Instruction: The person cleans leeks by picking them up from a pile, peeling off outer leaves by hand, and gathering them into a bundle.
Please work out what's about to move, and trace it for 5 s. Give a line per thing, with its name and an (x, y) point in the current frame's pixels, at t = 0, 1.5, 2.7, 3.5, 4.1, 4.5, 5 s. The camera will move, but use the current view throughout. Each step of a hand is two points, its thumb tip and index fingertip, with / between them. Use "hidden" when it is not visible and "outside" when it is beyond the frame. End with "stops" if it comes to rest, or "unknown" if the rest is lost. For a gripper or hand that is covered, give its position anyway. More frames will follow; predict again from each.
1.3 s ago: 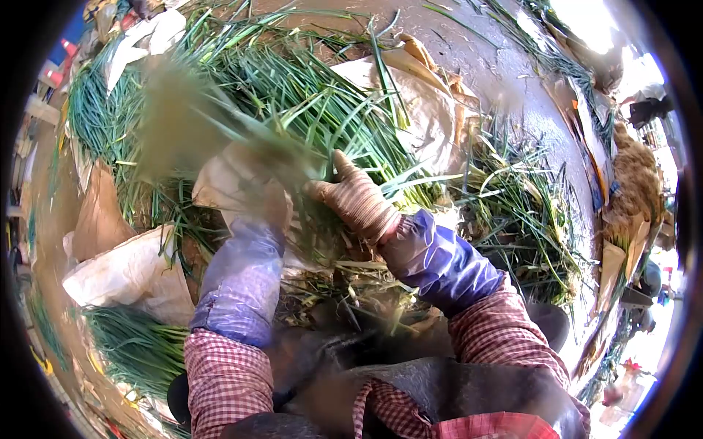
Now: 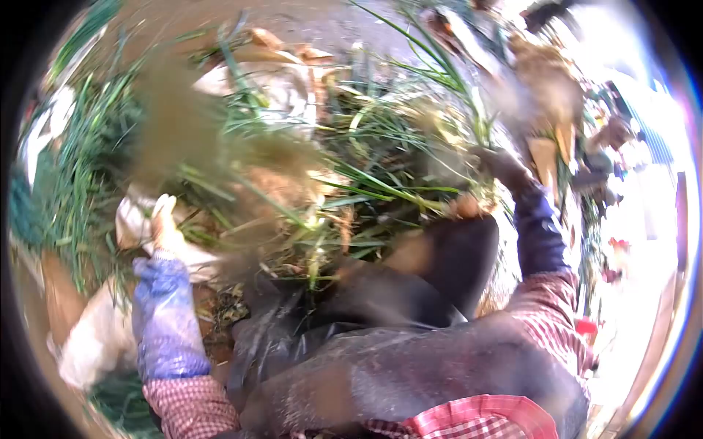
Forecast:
bunch of leeks with roots: (467, 99) (370, 169) (280, 257) (219, 271) (211, 266) (191, 264) (173, 277)
left hand: (166, 210)/(168, 198) (354, 114)/(368, 128) (341, 338)/(355, 332) (282, 317)/(289, 310) (257, 324)/(253, 324) (251, 317)/(245, 320) (225, 309)/(230, 304)
right hand: (479, 155)/(470, 154) (452, 218)/(450, 215) (281, 271)/(276, 265) (241, 301)/(249, 293) (213, 282)/(222, 272) (190, 276)/(203, 263) (182, 302)/(189, 300)

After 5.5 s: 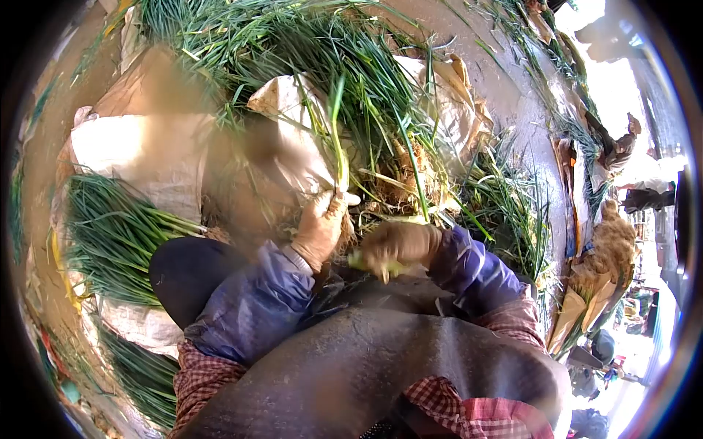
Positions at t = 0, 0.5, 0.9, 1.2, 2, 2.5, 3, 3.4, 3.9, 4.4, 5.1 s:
bunch of leeks with roots: (342, 165) (330, 168) (346, 174) (354, 173) (345, 160) (342, 169) (331, 172) (362, 182) (371, 173) (353, 165) (366, 185)
left hand: (346, 197)/(359, 200) (353, 203)/(360, 196) (365, 217)/(370, 217) (355, 205)/(361, 209) (364, 202)/(366, 177) (369, 192)/(373, 199) (360, 184)/(365, 184) (382, 210)/(385, 206) (374, 202)/(376, 189) (361, 197)/(359, 184) (387, 231)/(387, 226)
right hand: (370, 252)/(364, 256) (354, 202)/(346, 191) (360, 204)/(356, 197) (359, 207)/(353, 202) (393, 218)/(378, 194) (415, 171)/(405, 144) (424, 163)/(432, 173) (380, 150)/(363, 166) (417, 145)/(409, 147) (381, 251)/(379, 245) (384, 123)/(374, 130)

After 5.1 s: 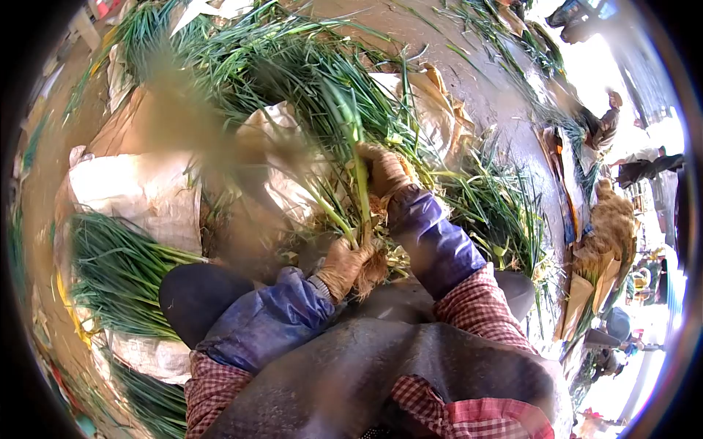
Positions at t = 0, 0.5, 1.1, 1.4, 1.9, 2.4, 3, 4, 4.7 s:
bunch of leeks with roots: (351, 203) (344, 197) (324, 187) (339, 180) (319, 178) (347, 192) (351, 192) (354, 202) (366, 204)
long green leek leaf: hidden (451, 122) (587, 201) hidden hidden hidden hidden hidden hidden
left hand: (376, 244)/(376, 239) (359, 227)/(359, 225) (333, 211)/(336, 211) (357, 236)/(358, 222) (336, 221)/(342, 219) (346, 227)/(358, 230) (362, 234)/(375, 227) (356, 227)/(367, 227) (365, 228)/(377, 229)
right hand: (362, 143)/(353, 150) (402, 197)/(404, 186) (512, 174)/(502, 157) (368, 226)/(358, 189) (373, 207)/(364, 206) (352, 207)/(342, 195) (384, 179)/(381, 155) (418, 243)/(414, 228) (386, 227)/(380, 220)

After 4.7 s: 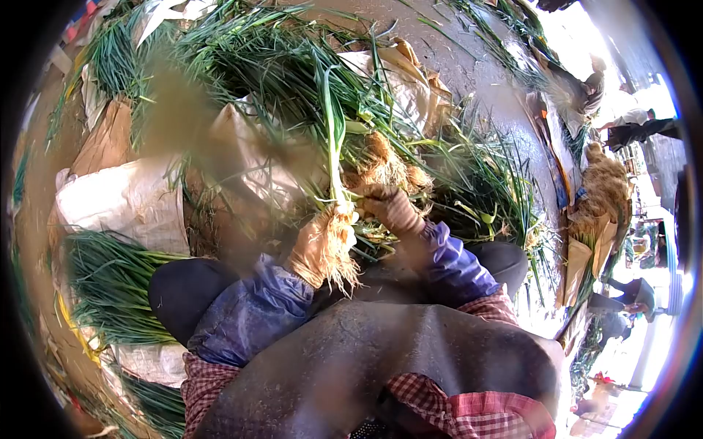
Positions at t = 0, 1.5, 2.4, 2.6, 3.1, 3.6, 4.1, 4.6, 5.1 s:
bunch of leeks with roots: (334, 181) (289, 188) (308, 183) (310, 185) (305, 185) (311, 183) (312, 180) (310, 185) (313, 189)
long green leek leaf: hidden hidden hidden hidden (388, 97) (306, 312) (312, 307) stops
left hand: (335, 205)/(348, 205) (314, 204)/(319, 190) (334, 215)/(335, 213) (336, 224)/(331, 218) (325, 215)/(327, 212) (309, 210)/(323, 205) (329, 207)/(333, 201) (324, 210)/(331, 201) (336, 214)/(338, 208)
right hand: (360, 203)/(353, 196) (424, 132)/(422, 130) (336, 186)/(333, 183) (346, 149)/(338, 156) (357, 171)/(352, 168) (357, 272)/(356, 244) (339, 189)/(332, 174) (340, 213)/(341, 209) (356, 187)/(350, 174)

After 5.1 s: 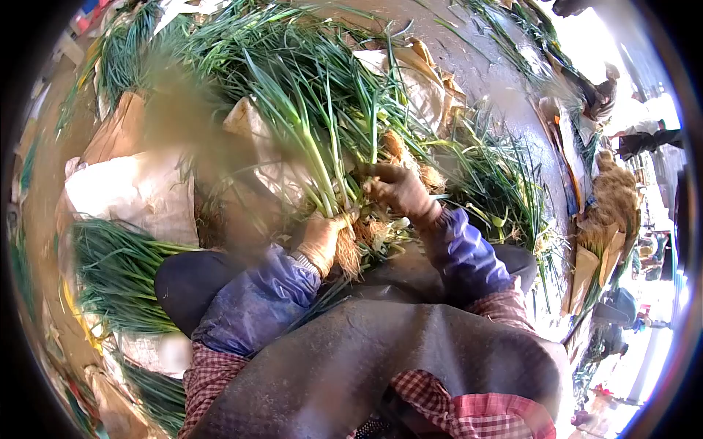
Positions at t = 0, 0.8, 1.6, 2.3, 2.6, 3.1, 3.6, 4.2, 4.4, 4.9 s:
bunch of leeks with roots: (327, 184) (324, 183) (298, 153) (333, 177) (331, 182) (325, 173) (331, 185) (336, 186) (334, 182) (324, 177)
left hand: (349, 210)/(351, 205) (335, 202)/(339, 200) (324, 204)/(335, 180) (347, 212)/(355, 203) (343, 214)/(349, 210) (337, 209)/(348, 208) (336, 203)/(344, 206) (346, 212)/(350, 207) (351, 212)/(361, 205) (336, 203)/(354, 209)
right hand: (370, 184)/(364, 171) (360, 199)/(361, 202) (393, 145)/(394, 141) (348, 177)/(340, 171) (362, 149)/(359, 160) (348, 179)/(349, 185) (365, 248)/(359, 243) (348, 191)/(344, 190) (351, 200)/(346, 178) (348, 193)/(346, 185)

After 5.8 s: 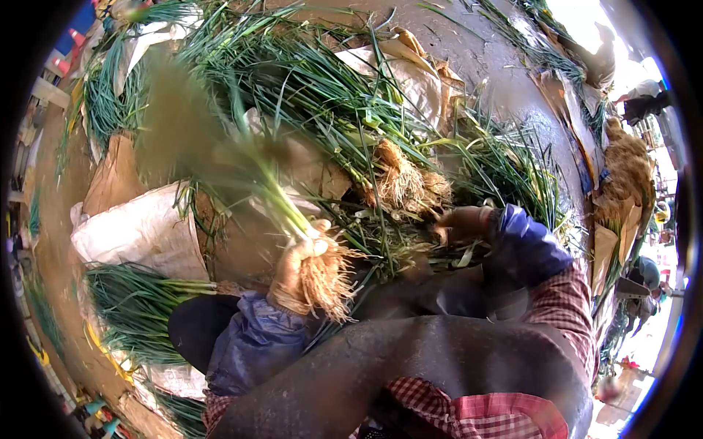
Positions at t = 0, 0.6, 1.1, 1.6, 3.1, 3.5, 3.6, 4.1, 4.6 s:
bunch of leeks with roots: (286, 214) (301, 207) (286, 218) (314, 212) (291, 216) (309, 208) (317, 207) (324, 203) (317, 209)
left hand: (316, 246)/(323, 226) (354, 236)/(362, 223) (341, 242)/(345, 228) (342, 242)/(342, 242) (323, 244)/(329, 237) (322, 238)/(330, 227) (332, 241)/(343, 229) (340, 240)/(343, 235) (343, 247)/(347, 238)
right hand: (446, 239)/(434, 227) (367, 176)/(373, 174) (411, 159)/(404, 159) (340, 205)/(341, 194) (357, 210)/(353, 206) (381, 249)/(372, 243) (369, 198)/(362, 181) (362, 202)/(356, 193) (365, 197)/(361, 183)

